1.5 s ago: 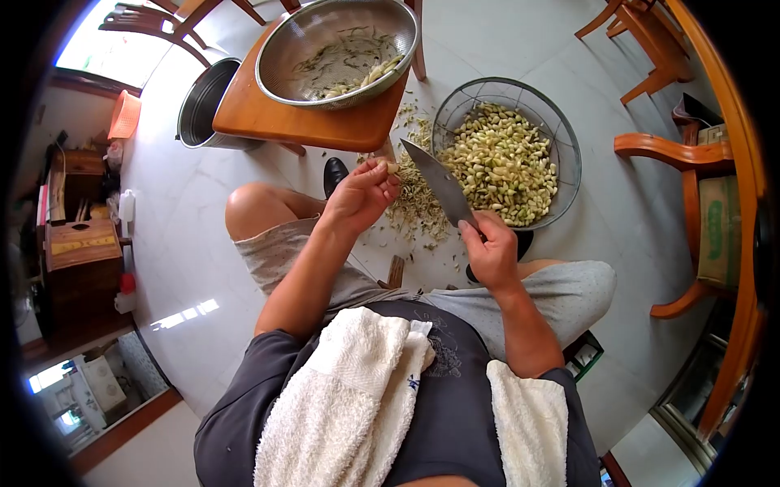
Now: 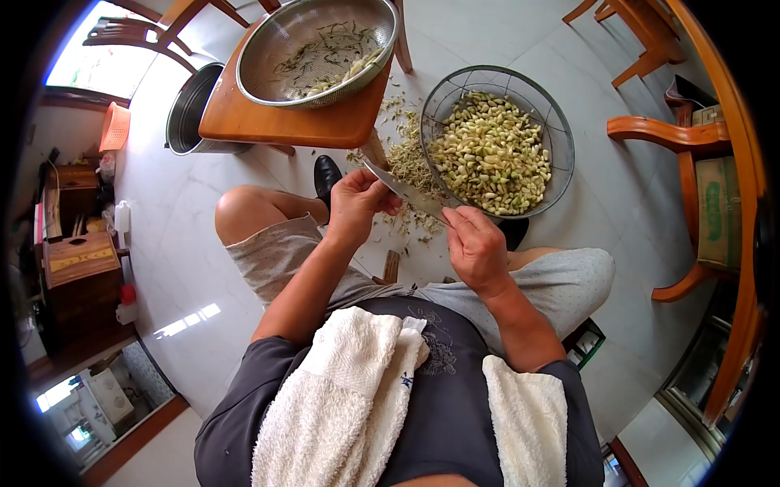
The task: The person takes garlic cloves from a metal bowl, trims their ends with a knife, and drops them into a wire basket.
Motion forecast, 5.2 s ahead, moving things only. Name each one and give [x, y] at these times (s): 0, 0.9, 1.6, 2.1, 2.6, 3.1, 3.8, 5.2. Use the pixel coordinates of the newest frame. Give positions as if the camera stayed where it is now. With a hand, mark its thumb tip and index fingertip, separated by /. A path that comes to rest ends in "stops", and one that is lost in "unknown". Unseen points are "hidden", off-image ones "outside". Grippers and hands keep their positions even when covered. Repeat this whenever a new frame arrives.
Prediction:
kitchen knife: [422, 201] [436, 220] [421, 224] [429, 204] [452, 180] [433, 190] stops
garlic clove: hidden hidden hidden [299, 38] [377, 156] [395, 167] [387, 171] [391, 164]
left hand: [387, 176]/[388, 180] [489, 155]/[486, 126] [325, 99]/[312, 100] [298, 41]/[297, 46] [368, 148]/[379, 146] [390, 165]/[391, 166] [378, 169]/[382, 171] [383, 162]/[380, 159]
right hand: [453, 230]/[449, 211] [451, 234]/[456, 237] [440, 238]/[446, 237] [451, 225]/[456, 227] [470, 210]/[469, 197] [463, 218]/[460, 203] [464, 219]/[461, 212] [457, 220]/[457, 206]

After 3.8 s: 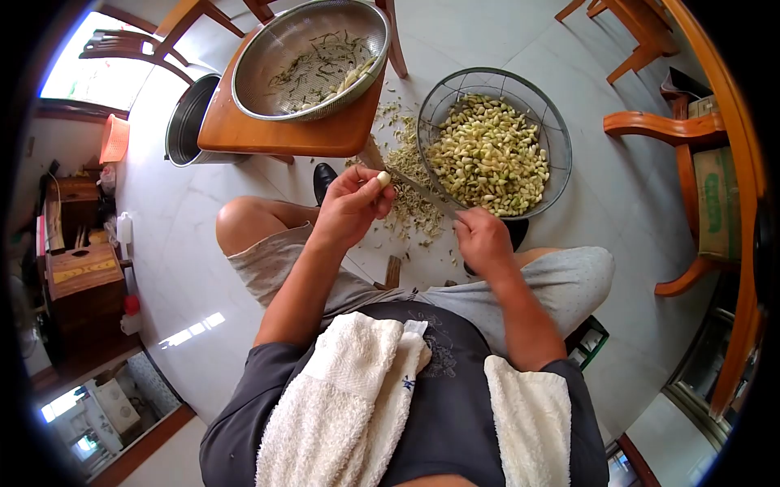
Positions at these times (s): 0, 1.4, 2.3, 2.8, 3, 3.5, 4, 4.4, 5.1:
kitchen knife: [430, 198] [430, 199] [438, 221] [424, 228] [423, 227] [426, 222] [427, 224] [424, 223] [458, 174]
metal colander bowl: [311, 60] [311, 60] [311, 60] [311, 60] [311, 60] [311, 60] [291, 64] [267, 87] [284, 89]
garlic clove: [383, 179] [387, 171] [464, 139] hidden hidden hidden hidden hidden hidden
garlic clove: hidden hidden hidden hidden hidden hidden [262, 85] [338, 28] [392, 151]
left hand: [374, 177]/[378, 178] [379, 170]/[376, 167] [464, 148]/[461, 132] [311, 101]/[300, 100] [311, 111]/[308, 110] [297, 101]/[299, 94] [264, 96]/[255, 102] [335, 35]/[333, 40] [384, 160]/[391, 147]
right hand: [461, 223]/[458, 216] [454, 225]/[453, 211] [454, 235]/[459, 238] [443, 242]/[449, 244] [443, 241]/[448, 242] [446, 238]/[452, 240] [449, 240]/[452, 240] [448, 238]/[451, 239] [473, 206]/[471, 202]

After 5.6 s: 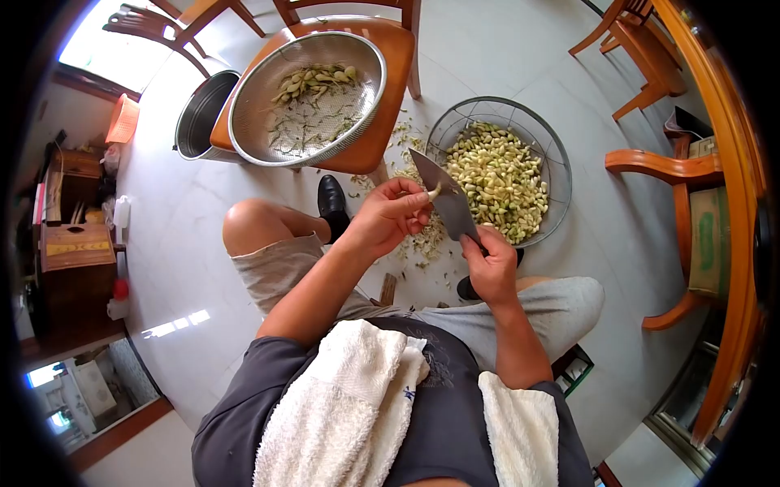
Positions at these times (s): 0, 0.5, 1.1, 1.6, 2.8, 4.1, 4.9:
kitchen knife: [453, 209] [450, 218] [447, 225] [449, 214] [436, 244] [433, 229] [441, 217]
garlic clove: [435, 191] [417, 191] [404, 192] [404, 189] [465, 168] hidden hidden
garlic clove: hidden hidden hidden hidden hidden [292, 74] [412, 199]
left hand: [418, 193]/[424, 188] [416, 191]/[412, 193] [400, 189]/[412, 188] [393, 186]/[396, 185] [463, 170]/[463, 162] [285, 79]/[294, 76] [409, 193]/[415, 201]
right hand: [466, 237]/[465, 231] [470, 243]/[470, 227] [461, 247]/[460, 243] [465, 244]/[466, 233] [450, 259]/[453, 261] [454, 253]/[453, 252] [469, 253]/[469, 232]

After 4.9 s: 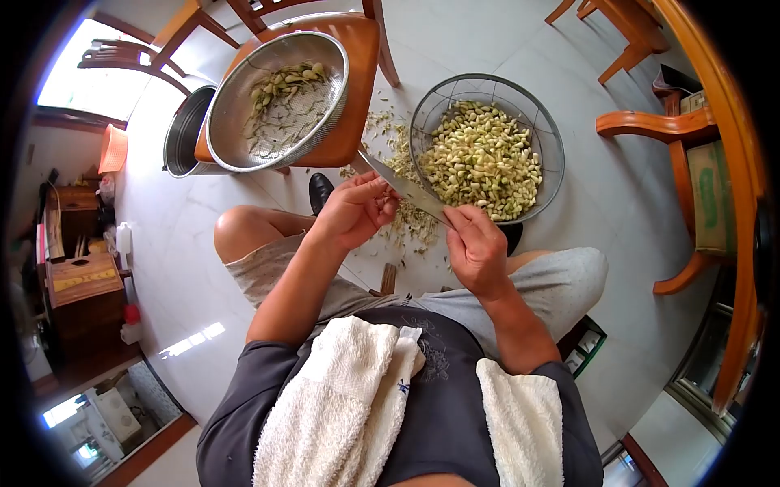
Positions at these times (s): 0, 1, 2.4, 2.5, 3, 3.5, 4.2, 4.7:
kitchen knife: [418, 197] [432, 192] [430, 212] [430, 215] [416, 218] [411, 221] [438, 204] [413, 204]
garlic clove: [386, 183] [374, 172] [418, 146] hidden hidden hidden hidden hidden
greenish garlic clove: hidden hidden hidden hidden hidden hidden [357, 167] [382, 198]
left hand: [382, 178]/[389, 185] [364, 171]/[374, 167] [419, 147]/[419, 140] [458, 138]/[457, 118] [256, 91]/[254, 93] [256, 90]/[253, 89] [344, 155]/[363, 154] [379, 181]/[385, 182]
right hand: [452, 231]/[449, 209] [453, 220]/[451, 209] [444, 231]/[446, 232] [443, 232]/[447, 233] [440, 238]/[445, 239] [431, 239]/[438, 238] [453, 222]/[451, 205] [449, 234]/[444, 213]

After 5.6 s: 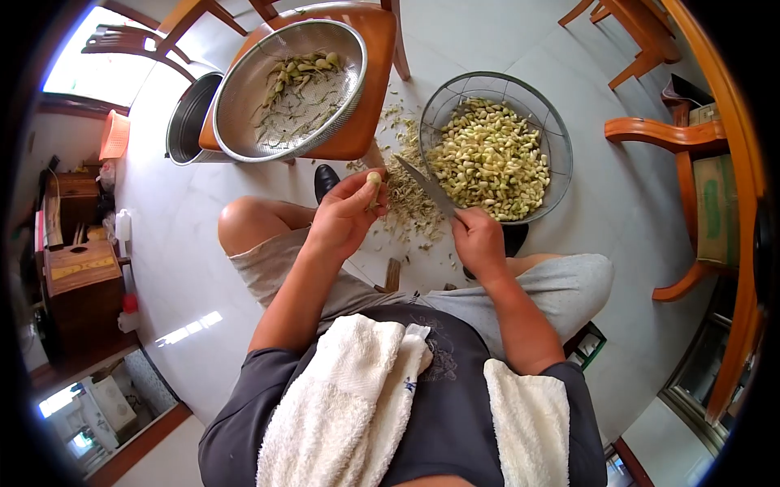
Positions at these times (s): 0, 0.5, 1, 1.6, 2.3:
kitchen knife: [436, 195] [436, 196] [429, 201] [435, 211] [425, 228]
greenish garlic clove: [373, 181] [378, 168] [381, 172] [406, 155] hidden
left hand: [370, 181]/[381, 176] [370, 168]/[369, 158] [381, 173]/[375, 167] [407, 159]/[401, 146] [260, 94]/[258, 100]
right hand: [456, 220]/[453, 212] [457, 226]/[455, 214] [453, 230]/[450, 217] [454, 235]/[455, 238] [445, 243]/[448, 245]

